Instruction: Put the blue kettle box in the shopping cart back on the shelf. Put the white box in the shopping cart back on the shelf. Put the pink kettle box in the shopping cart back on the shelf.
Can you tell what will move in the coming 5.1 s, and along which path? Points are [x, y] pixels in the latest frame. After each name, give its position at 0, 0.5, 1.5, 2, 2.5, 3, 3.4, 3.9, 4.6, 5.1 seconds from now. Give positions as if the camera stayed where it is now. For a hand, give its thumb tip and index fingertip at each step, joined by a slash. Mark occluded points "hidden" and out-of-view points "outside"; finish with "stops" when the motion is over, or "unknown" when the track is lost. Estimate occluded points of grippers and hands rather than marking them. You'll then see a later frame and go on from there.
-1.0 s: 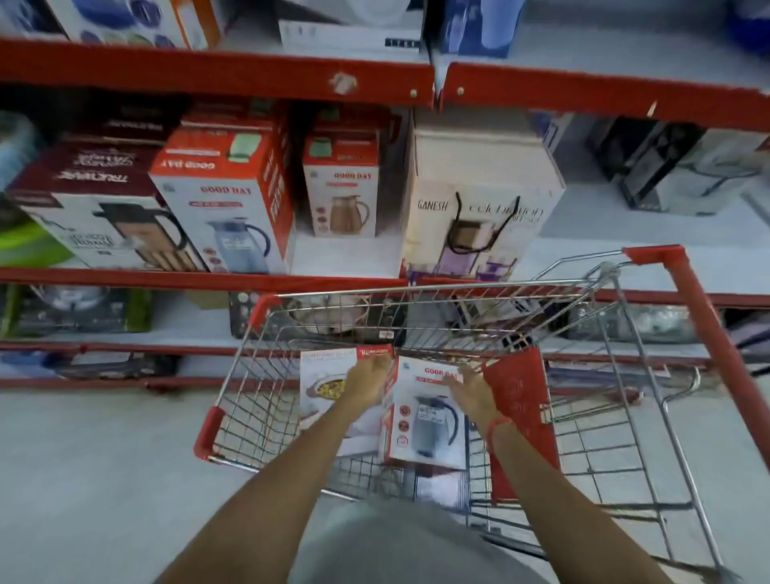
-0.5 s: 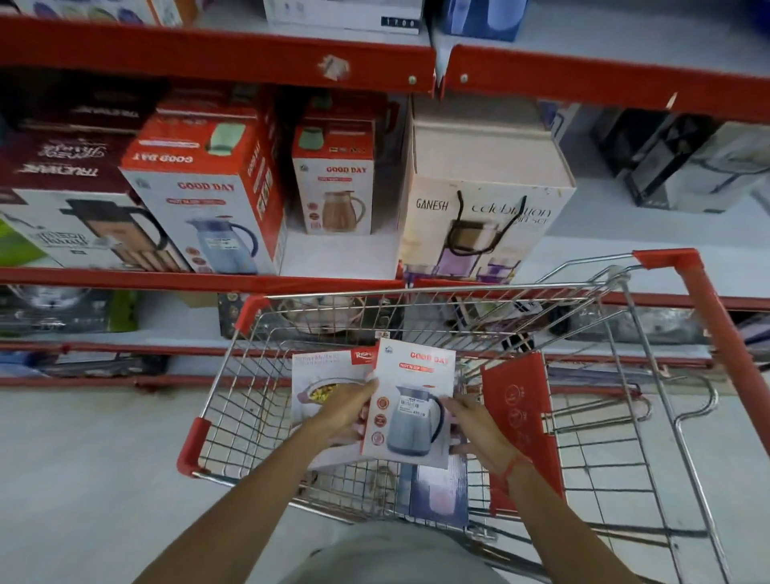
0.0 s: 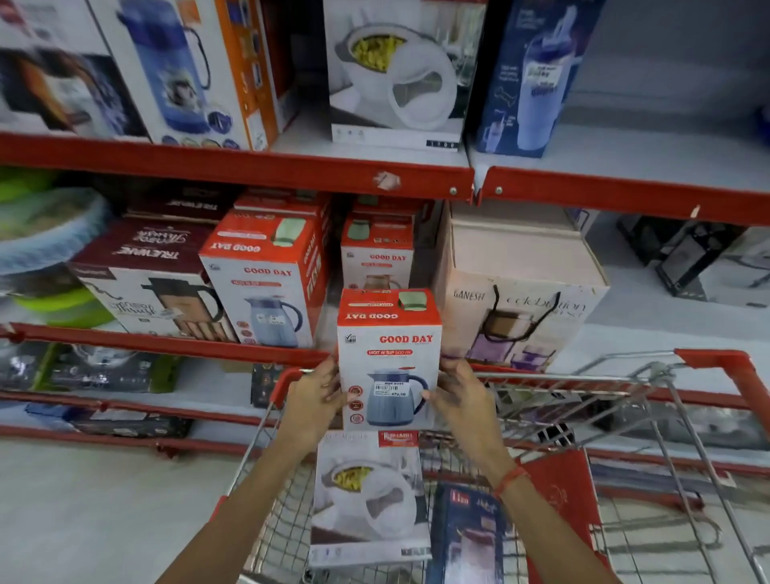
small red-and-white Good Day blue kettle box: [389, 360] [381, 293] [371, 295] stops
white Rishabh casserole box: [369, 497] [369, 497] [365, 474] [359, 482] [351, 417] [395, 106] outside [394, 47] [394, 53] [394, 53]
left hand: [353, 397]/[347, 354] [343, 325]/[335, 297] [328, 469]/[318, 477] [323, 489]/[323, 490] [299, 413]/[304, 397] [291, 182]/[274, 127] [321, 59]/[293, 10] [330, 114]/[303, 68] [406, 324]/[423, 308] [432, 539]/[446, 552]
right hand: [424, 393]/[435, 370] [393, 334]/[411, 315] [397, 480]/[417, 465] [406, 490]/[408, 487] [427, 438]/[444, 401] [502, 180]/[535, 133] [479, 63]/[524, 13] [447, 109]/[480, 71] [478, 338]/[476, 321] [505, 547]/[504, 553]

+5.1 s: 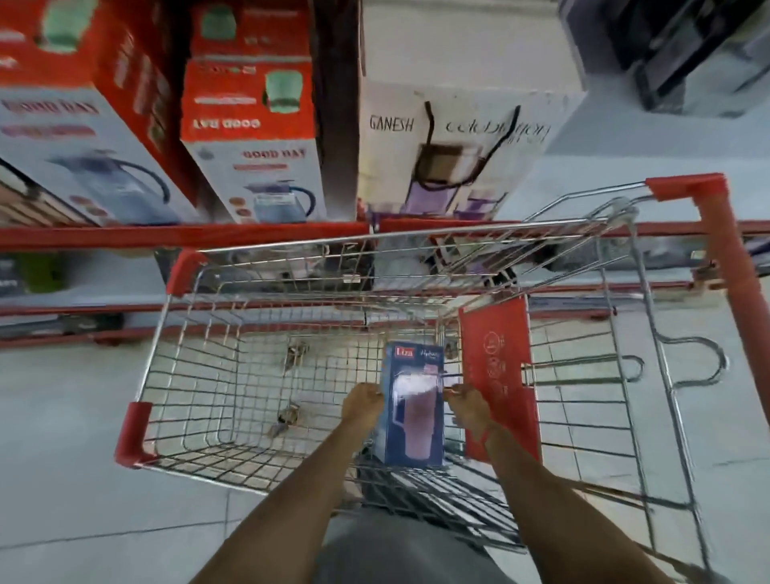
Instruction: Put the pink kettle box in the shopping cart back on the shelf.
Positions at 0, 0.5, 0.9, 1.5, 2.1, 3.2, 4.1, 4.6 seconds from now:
blue Liza box with pink kettle picture: [411, 405] [413, 394] [391, 349] [398, 41] outside outside outside outside
left hand: [375, 399]/[388, 406] [395, 397]/[396, 386] [351, 351]/[357, 345] [288, 167]/[263, 57] outside outside outside outside
right hand: [444, 393]/[443, 396] [428, 389]/[428, 392] [419, 364]/[422, 343] [473, 128]/[486, 59] outside outside outside outside

